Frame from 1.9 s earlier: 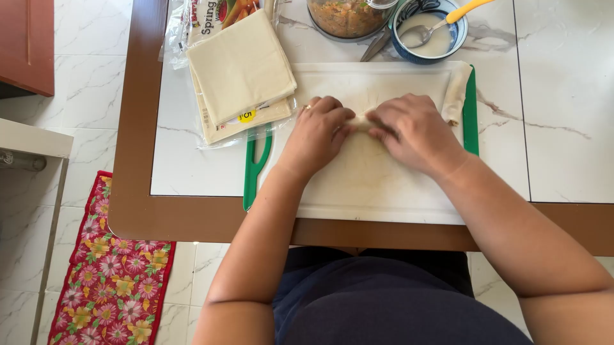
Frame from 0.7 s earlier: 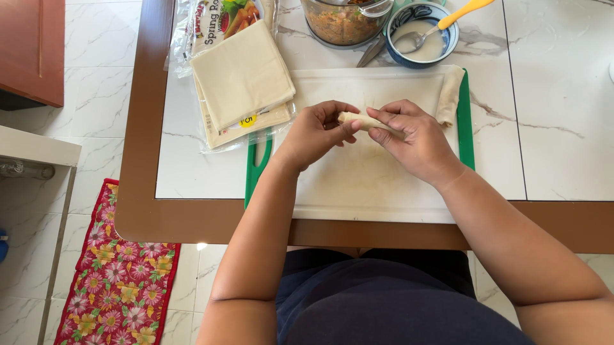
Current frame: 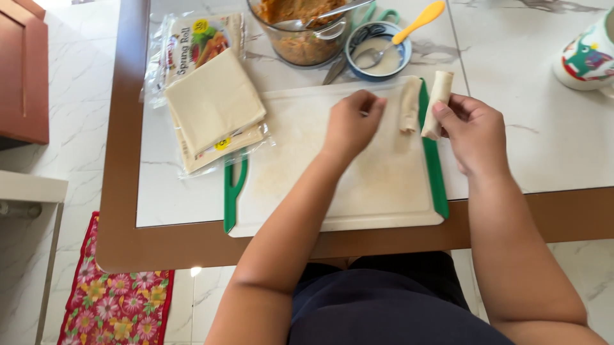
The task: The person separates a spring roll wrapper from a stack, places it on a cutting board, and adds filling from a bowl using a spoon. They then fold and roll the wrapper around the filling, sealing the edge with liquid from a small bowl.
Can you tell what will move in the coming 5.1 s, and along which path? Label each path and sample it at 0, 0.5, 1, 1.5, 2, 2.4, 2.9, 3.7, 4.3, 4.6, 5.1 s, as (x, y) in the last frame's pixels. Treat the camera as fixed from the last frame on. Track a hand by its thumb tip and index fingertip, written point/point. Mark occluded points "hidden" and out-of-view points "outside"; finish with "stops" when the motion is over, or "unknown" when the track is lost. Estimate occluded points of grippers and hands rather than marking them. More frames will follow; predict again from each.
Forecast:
rolled spring roll: (437, 104) (419, 103) (415, 100) (412, 100) (396, 112) stops
rolled spring roll: (410, 104) (401, 107) (397, 104) (396, 103) (385, 113) stops
stack of spring roll wrappers: (215, 102) (215, 102) (215, 102) (215, 102) (215, 102) (229, 111) (230, 83) (330, 145) (332, 140) stops
left hand: (384, 100)/(376, 103) (400, 108)/(385, 98) (390, 103)/(380, 88) (390, 113)/(382, 91) (254, 128)/(247, 117) (270, 140)/(244, 118) (230, 125)/(201, 111) (294, 142)/(281, 121) (306, 201)/(305, 170) (303, 195)/(306, 171) (304, 195)/(306, 170)
right hand: (437, 102)/(438, 95) (414, 103)/(421, 93) (408, 102)/(416, 92) (408, 109)/(412, 92) (279, 126)/(274, 114) (257, 96)/(269, 88) (260, 76)/(264, 63) (346, 140)/(345, 117) (329, 187)/(318, 168) (329, 188)/(318, 174) (330, 184)/(324, 177)

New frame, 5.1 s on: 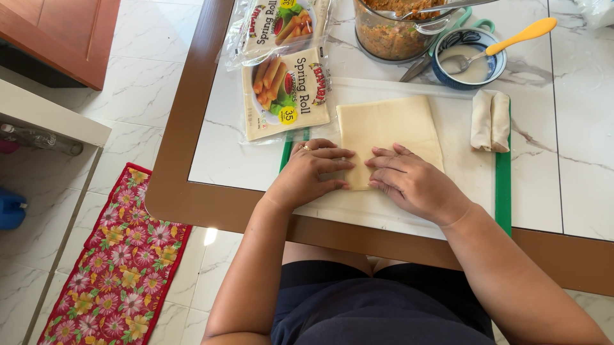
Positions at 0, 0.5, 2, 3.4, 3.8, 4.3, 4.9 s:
left hand: (346, 190)/(353, 166) (346, 191)/(353, 166) (367, 183)/(357, 171) (357, 183)/(354, 174) (355, 187)/(353, 171) (357, 177)/(349, 179) (356, 186)/(349, 189)
right hand: (375, 186)/(371, 177) (375, 185)/(372, 178) (378, 178)/(375, 166) (367, 180)/(366, 172) (367, 176)/(368, 167) (369, 170)/(368, 160) (382, 151)/(385, 150)

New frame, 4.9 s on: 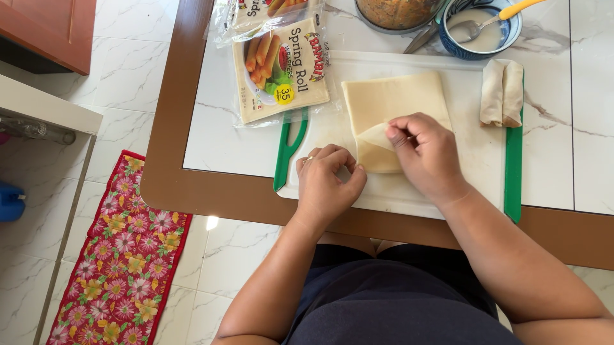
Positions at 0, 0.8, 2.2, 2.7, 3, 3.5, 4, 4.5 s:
stack of spring roll wrappers: (397, 122) (397, 112) (387, 117) (373, 110) (368, 107) (376, 101) (373, 96) (357, 106)
single thin spring roll wrapper: (391, 125) (403, 109) (391, 88) (379, 104) (390, 92) (406, 87) (408, 91) (409, 100)
left hand: (360, 170)/(352, 174) (362, 135)/(341, 112) (361, 108)/(362, 98) (343, 102)/(344, 95) (390, 137)/(388, 121) (385, 123)/(380, 114) (371, 124)/(367, 113) (351, 127)/(345, 106)
right hand: (386, 131)/(389, 130) (434, 97)/(430, 100) (368, 104)/(381, 74) (375, 150)/(394, 109) (410, 113)/(428, 130) (409, 98)/(427, 117) (427, 92)/(426, 111) (433, 82)/(427, 93)

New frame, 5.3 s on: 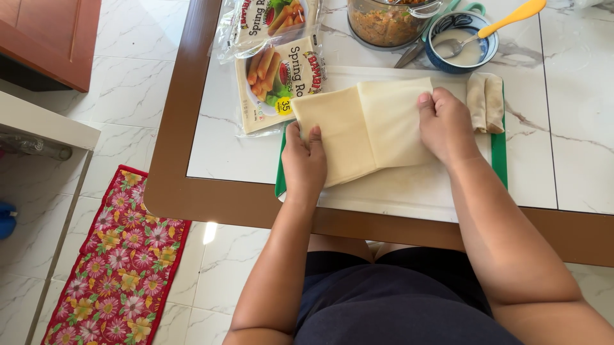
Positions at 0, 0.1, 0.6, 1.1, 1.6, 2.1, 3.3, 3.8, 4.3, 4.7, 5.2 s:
stack of spring roll wrappers: (336, 136) (333, 137) (317, 140) (310, 141) (292, 161) (280, 168) (275, 85) stops
single thin spring roll wrapper: (399, 124) (399, 125) (396, 127) (394, 130) (401, 133) (397, 130) (395, 140) (393, 136) (384, 137) (384, 140) (377, 142)
left hand: (318, 128)/(309, 125) (313, 130)/(305, 124) (289, 131)/(285, 122) (281, 135)/(270, 123) (265, 145)/(263, 135) (252, 144)/(258, 140) (355, 130)/(346, 130) (358, 114)/(349, 114) (350, 114)/(358, 103) (403, 150)/(383, 108) (407, 163)/(381, 115)
right hand: (419, 95)/(426, 111) (422, 95)/(430, 111) (418, 98)/(428, 109) (417, 100)/(426, 110) (423, 100)/(430, 106) (425, 98)/(433, 103) (433, 138)/(425, 114) (422, 139)/(422, 120) (422, 146)/(425, 117) (420, 151)/(421, 122) (416, 84)/(437, 57)

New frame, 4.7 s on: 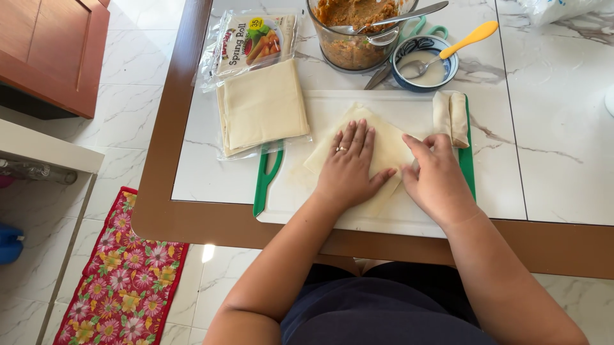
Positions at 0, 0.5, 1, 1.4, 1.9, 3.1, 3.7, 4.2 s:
left hand: (388, 168)/(367, 127) (392, 180)/(365, 134) (393, 182)/(367, 135) (395, 184)/(366, 135) (395, 185)/(366, 134) (396, 183)/(369, 133) (306, 172)/(298, 164) (310, 171)/(305, 164)
right hand: (404, 169)/(404, 140) (399, 103)/(417, 77) (401, 93)/(408, 90) (409, 144)/(397, 136) (409, 158)/(400, 145) (407, 95)/(430, 92) (338, 168)/(323, 160) (327, 183)/(317, 167)

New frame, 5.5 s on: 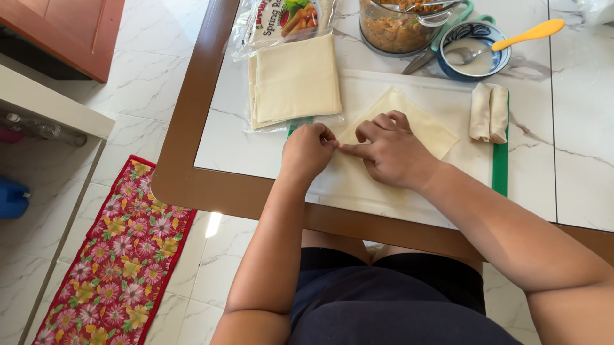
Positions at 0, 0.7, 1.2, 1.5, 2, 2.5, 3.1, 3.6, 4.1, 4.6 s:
long metal spoon: outside outside outside outside outside outside (444, 0) outside outside (424, 0)
left hand: (334, 143)/(330, 145) (334, 143)/(331, 142) (371, 142)/(373, 136) (374, 145)/(375, 141) (392, 159)/(407, 143) (392, 161)/(405, 145) (384, 29)/(367, 6) (370, 14)/(363, 5) (370, 12)/outside (350, 18)/(323, 11)
right hand: (367, 156)/(343, 152) (376, 157)/(347, 152) (455, 84)/(489, 62) (443, 82)/(478, 80) (434, 170)/(426, 161) (423, 178)/(412, 162) outside outside outside (410, 4)/(404, 6)

